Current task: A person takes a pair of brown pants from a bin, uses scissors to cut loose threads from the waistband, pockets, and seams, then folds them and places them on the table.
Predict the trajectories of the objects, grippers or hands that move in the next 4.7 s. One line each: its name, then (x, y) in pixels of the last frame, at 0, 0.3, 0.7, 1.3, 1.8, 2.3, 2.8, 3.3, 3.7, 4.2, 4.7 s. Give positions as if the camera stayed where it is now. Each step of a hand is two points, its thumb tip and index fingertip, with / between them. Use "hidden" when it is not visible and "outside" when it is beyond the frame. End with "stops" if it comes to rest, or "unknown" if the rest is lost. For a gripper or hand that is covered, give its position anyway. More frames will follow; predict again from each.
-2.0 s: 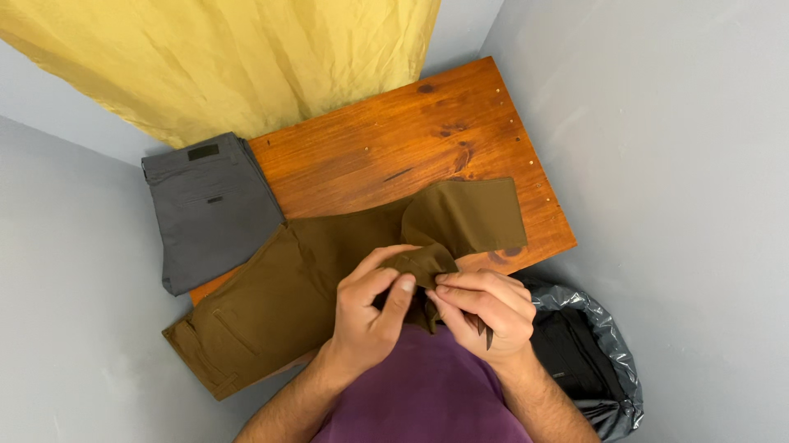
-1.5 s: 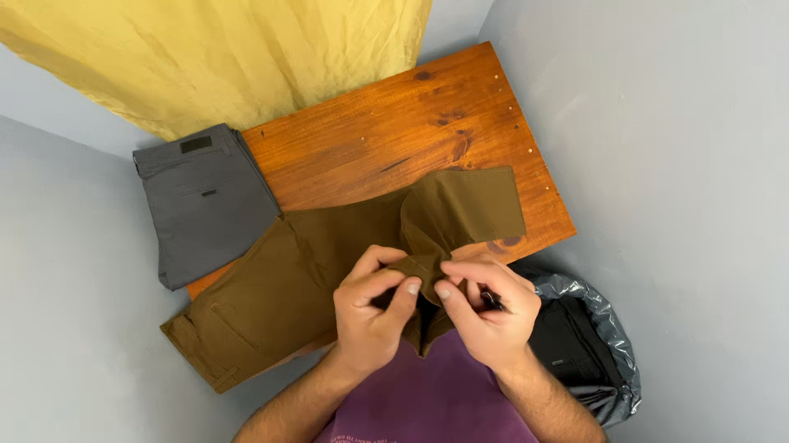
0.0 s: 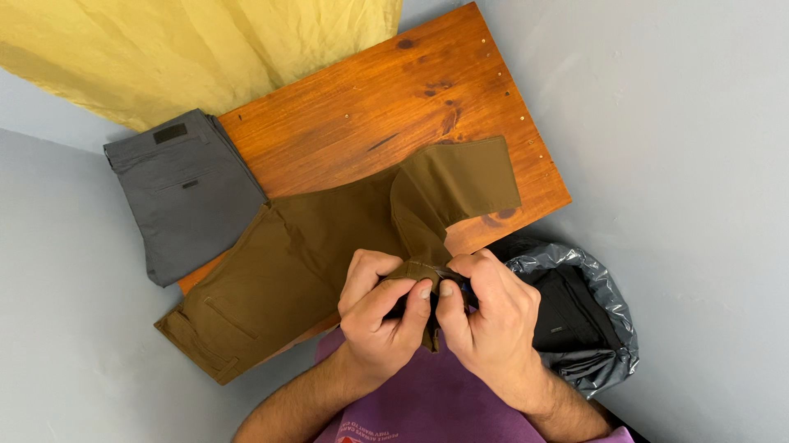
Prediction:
blue-handled thread snips: (461, 285) (463, 285) (463, 288) (481, 293) (454, 315) (480, 290) (489, 275) (472, 285) (464, 204) (511, 188) (524, 187)
left hand: (424, 286)/(420, 294) (423, 285)/(420, 293) (423, 289)/(421, 294) (402, 281)/(422, 280) (421, 276)/(423, 279) (427, 287)/(429, 284) (424, 285)/(424, 287) (417, 287)/(417, 291) (251, 272)/(251, 291) (289, 277)/(281, 298) (333, 259)/(321, 266)
right hand: (452, 283)/(455, 281) (453, 286)/(456, 282) (453, 287)/(455, 282) (457, 294)/(457, 278) (432, 308)/(436, 302) (447, 279)/(448, 274) (468, 276)/(475, 274) (462, 287)/(466, 280) (449, 198)/(463, 201) (496, 181)/(510, 179) (497, 192)/(503, 196)

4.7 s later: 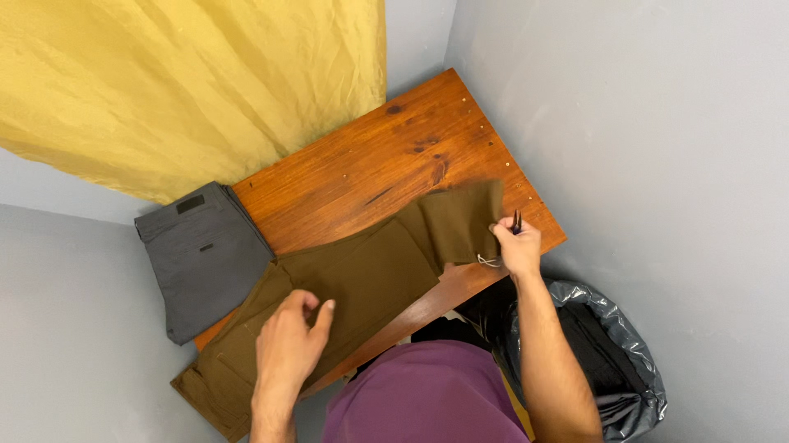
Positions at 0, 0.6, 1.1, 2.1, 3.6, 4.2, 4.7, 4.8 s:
brown pants: (338, 288) (322, 302) (311, 307) (303, 307) stops
blue-handled thread snips: (515, 225) (443, 252) (417, 256) (417, 295) (432, 311) (437, 307) (437, 296) (444, 291)
left hand: (330, 308)/(320, 315) (370, 276)/(370, 265) (350, 284)/(325, 273) (374, 301)/(385, 286) (387, 314)/(386, 324) (373, 308)/(377, 324) (369, 312)/(383, 319) (363, 313)/(377, 321)
right hand: (490, 232)/(495, 235) (414, 256)/(422, 247) (395, 277)/(397, 269) (382, 311)/(384, 309) (403, 311)/(402, 310) (401, 309)/(399, 306) (423, 300)/(421, 308) (422, 294)/(425, 301)

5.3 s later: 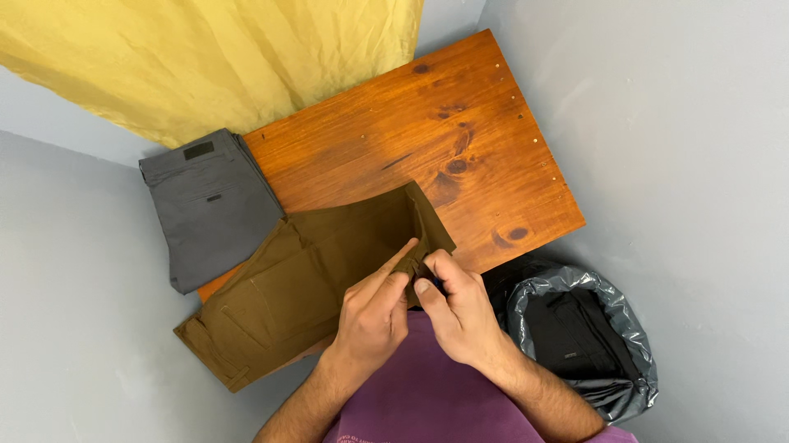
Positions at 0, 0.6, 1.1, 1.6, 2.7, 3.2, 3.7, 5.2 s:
blue-handled thread snips: (432, 279) (432, 281) (440, 285) (451, 286) (513, 229) (530, 261) (482, 296) (463, 279)
left hand: (396, 284)/(407, 288) (394, 289)/(409, 285) (405, 285)/(411, 297) (404, 309)/(413, 297) (389, 278)/(409, 267) (402, 286)/(400, 303) (402, 285)/(411, 291) (411, 286)/(381, 316)
right hand: (423, 287)/(427, 295) (423, 286)/(432, 301) (431, 286)/(436, 307) (404, 315)/(432, 286) (479, 242)/(493, 241) (502, 255)/(517, 261) (460, 271)/(446, 280) (432, 283)/(424, 286)

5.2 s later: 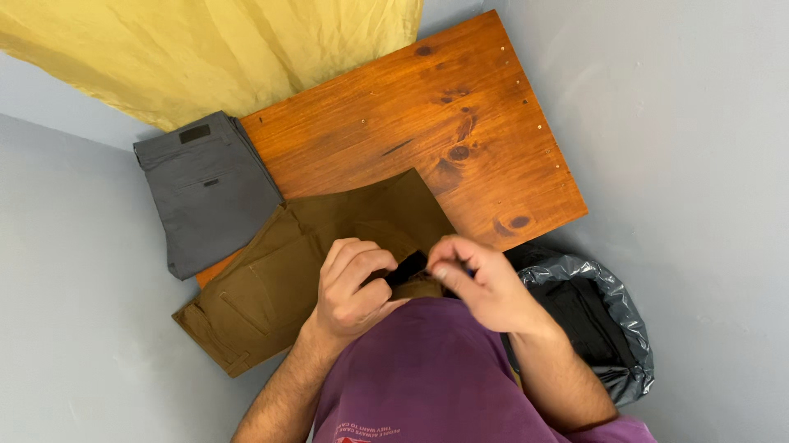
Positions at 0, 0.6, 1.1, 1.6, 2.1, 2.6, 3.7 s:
blue-handled thread snips: (466, 268) (471, 252) (477, 254) (465, 268) (465, 269) (463, 278) (459, 112)
left hand: (414, 275)/(383, 304) (417, 273)/(443, 281) (398, 284)/(435, 243) (397, 285)/(435, 244) (399, 285)/(435, 244) (406, 289)/(404, 245) (372, 287)/(361, 271)
right hand: (435, 272)/(426, 275) (443, 258)/(433, 259) (455, 264)/(452, 241) (449, 279)/(440, 274) (449, 280)/(441, 275) (436, 303)/(433, 289) (457, 124)/(457, 102)

